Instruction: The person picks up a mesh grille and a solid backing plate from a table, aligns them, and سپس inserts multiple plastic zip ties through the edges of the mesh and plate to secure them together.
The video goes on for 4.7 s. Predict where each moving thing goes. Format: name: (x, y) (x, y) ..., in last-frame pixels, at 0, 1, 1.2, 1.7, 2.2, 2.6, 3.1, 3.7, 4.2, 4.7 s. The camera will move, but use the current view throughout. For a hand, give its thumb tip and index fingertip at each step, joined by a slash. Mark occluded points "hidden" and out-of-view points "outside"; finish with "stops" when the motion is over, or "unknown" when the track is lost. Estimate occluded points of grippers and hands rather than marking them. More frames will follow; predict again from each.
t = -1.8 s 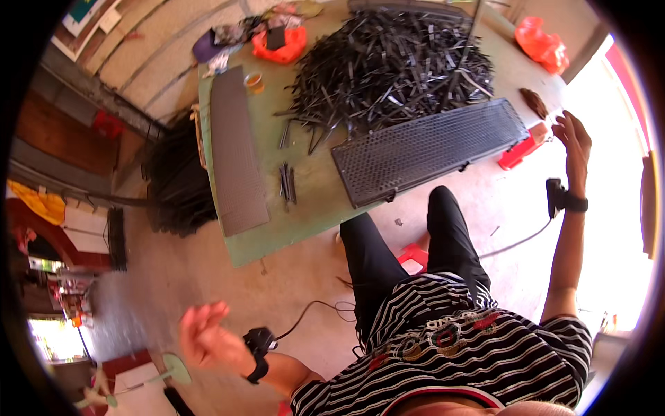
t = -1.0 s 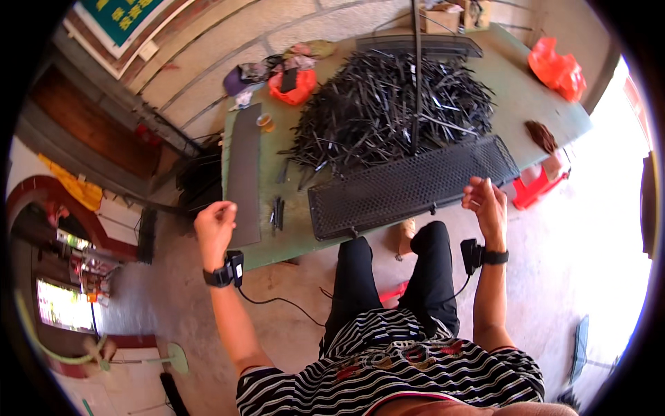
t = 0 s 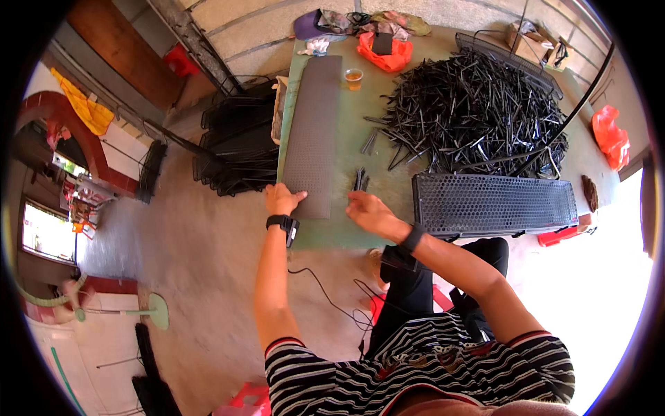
gray perforated backing sheet: (314, 133) (316, 118) (311, 121) (331, 154) (398, 223) (428, 259) (288, 271) (304, 260) (342, 253) (359, 252)
left hand: (303, 195)/(283, 190) (286, 172)/(280, 182) (278, 175)/(276, 184) (287, 168)/(301, 154) (287, 181)/(318, 170) (282, 268)/(295, 251) (213, 306)/(214, 293) (238, 293)/(244, 282) (270, 287)/(274, 277) (286, 274)/(292, 267)
right hand: (349, 210)/(352, 197) (329, 181)/(328, 173) (317, 169)/(324, 173) (363, 191)/(371, 175) (490, 246)/(468, 230) (535, 215)/(508, 224) (503, 232)/(494, 234) (490, 218)/(481, 221) (499, 231)/(492, 233) (499, 233)/(492, 233)

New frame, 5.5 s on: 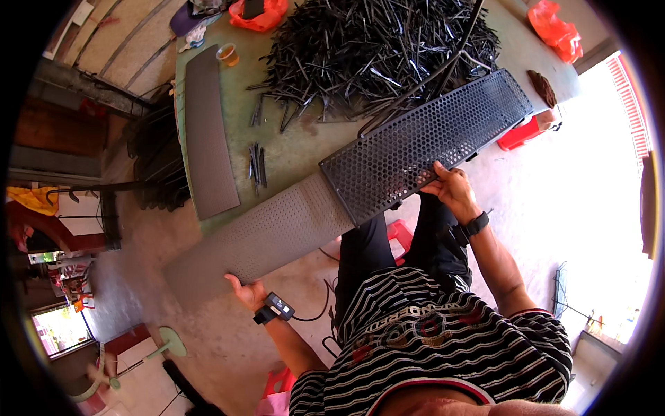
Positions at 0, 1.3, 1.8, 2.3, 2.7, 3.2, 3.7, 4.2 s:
gray perforated backing sheet: (286, 227) (301, 212) (308, 212) stops
left hand: (224, 277)/(227, 261) (296, 230)/(301, 215) (298, 228)/(304, 214) (299, 231)/(303, 217) (296, 233)/(302, 217) (333, 216)/(342, 200) (263, 267)/(271, 254) (270, 238)/(267, 230)
right hand: (439, 161)/(427, 169) (461, 171)/(446, 180) (432, 181)/(429, 161) (431, 177)/(428, 163) (431, 177)/(429, 163) (448, 179)/(445, 167) (442, 180)/(437, 169) (429, 189)/(425, 178)

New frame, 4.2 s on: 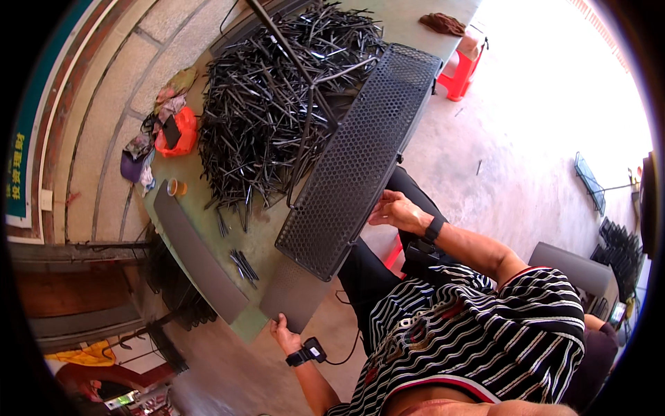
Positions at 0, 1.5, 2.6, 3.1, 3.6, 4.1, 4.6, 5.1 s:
black metal mesh rack: (359, 159) (357, 182) (357, 196) (324, 180) (320, 185) stops
bundle of black ties: (243, 267) (243, 267) (243, 267) (243, 267) (243, 267) (239, 256) (243, 249) (221, 271)
left hand: (282, 313)/(278, 308) (312, 254)/(316, 248) (310, 275)/(300, 271) (272, 256)/(263, 247) (248, 278)/(239, 280) (253, 261)/(243, 267) (251, 259)/(242, 256) (231, 269)/(232, 269)
right hand: (378, 211)/(371, 202) (431, 151)/(422, 147) (444, 134)/(439, 138) (409, 124)/(406, 127) (411, 174)/(420, 178) (210, 271)/(214, 260) (221, 305)/(226, 295) (207, 297)/(216, 291)

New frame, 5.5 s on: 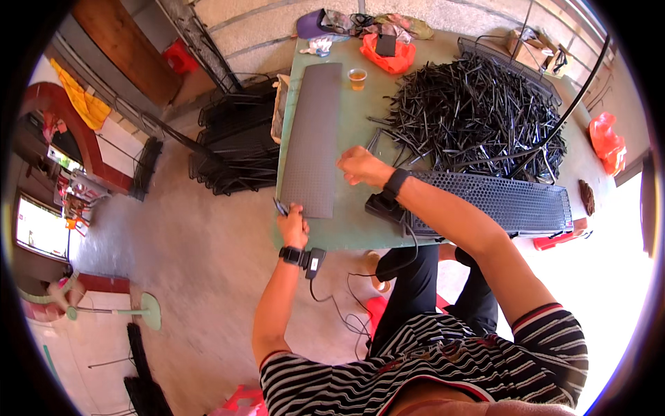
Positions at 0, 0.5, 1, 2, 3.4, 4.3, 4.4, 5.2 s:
gray perforated backing sheet: (313, 137) (314, 137) (312, 133) (309, 122) stops
bundle of black ties: (282, 209) (280, 219) (275, 214) (322, 210) (386, 154) (352, 166) (352, 166) (372, 138)
left hand: (294, 203)/(300, 210) (298, 218)/(302, 221) (295, 213)/(297, 215) (327, 202)/(330, 205) (381, 169)/(377, 163) (356, 163)/(359, 167) (354, 164)/(358, 168) (372, 149)/(362, 145)
right hand: (339, 164)/(345, 172) (339, 172)/(341, 170) (324, 157)/(327, 160) (411, 102)/(397, 97) (507, 240)/(501, 240) (486, 241)/(479, 239) (484, 242)/(478, 240) (491, 233)/(485, 233)

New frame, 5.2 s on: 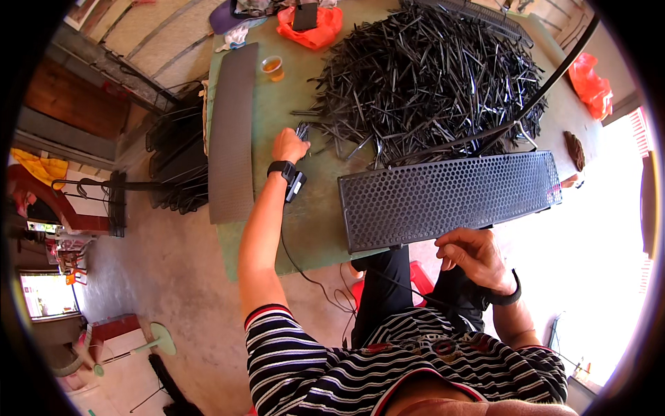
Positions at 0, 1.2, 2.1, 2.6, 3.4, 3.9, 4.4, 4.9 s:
bundle of black ties: (301, 134) (273, 167) (291, 157) stops
left hand: (307, 145)/(295, 143) (275, 158)/(280, 147) (295, 149)/(301, 140) (299, 147)/(307, 139) (295, 148)/(298, 143) (296, 149)/(302, 142) stops
right hand: (447, 250)/(440, 247) (390, 85)/(390, 67) (313, 95)/(312, 95) (306, 107)/(305, 105) (324, 119)/(322, 107) (324, 122)/(323, 115) (300, 125)/(293, 121) (325, 116)/(318, 114)

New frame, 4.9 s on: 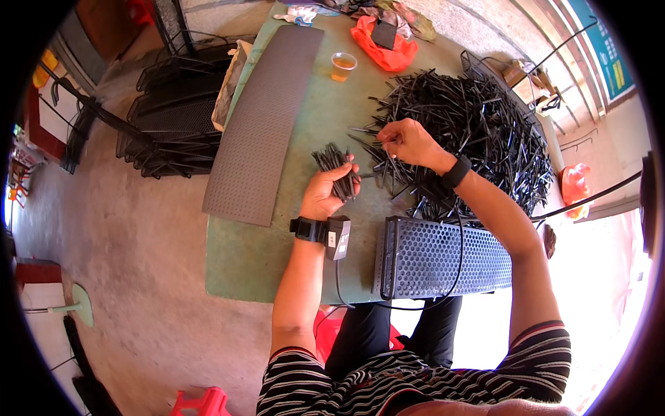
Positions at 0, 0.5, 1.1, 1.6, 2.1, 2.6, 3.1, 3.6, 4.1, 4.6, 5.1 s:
bundle of black ties: (337, 171) (328, 170) (332, 171) (336, 170) (340, 170) (345, 173) (336, 170) (319, 163) (332, 170) (337, 174) (346, 175)
left hand: (345, 164)/(350, 158) (339, 169)/(342, 156) (340, 166)/(348, 160) (341, 160)/(351, 158) (353, 170)/(355, 159) (357, 171)/(361, 163) (341, 159)/(349, 154) (337, 158)/(330, 145) (343, 165)/(346, 157) (350, 170)/(353, 164) (353, 167)/(362, 168)
right hand: (390, 145)/(382, 139) (372, 155)/(371, 143) (379, 127)/(383, 120) (371, 181)/(357, 175) (370, 142)/(362, 132) (357, 141)/(357, 143) (372, 163)/(361, 158) (401, 170)/(387, 164) (386, 186)/(376, 181) (389, 186)/(376, 182) (383, 202)/(372, 195)

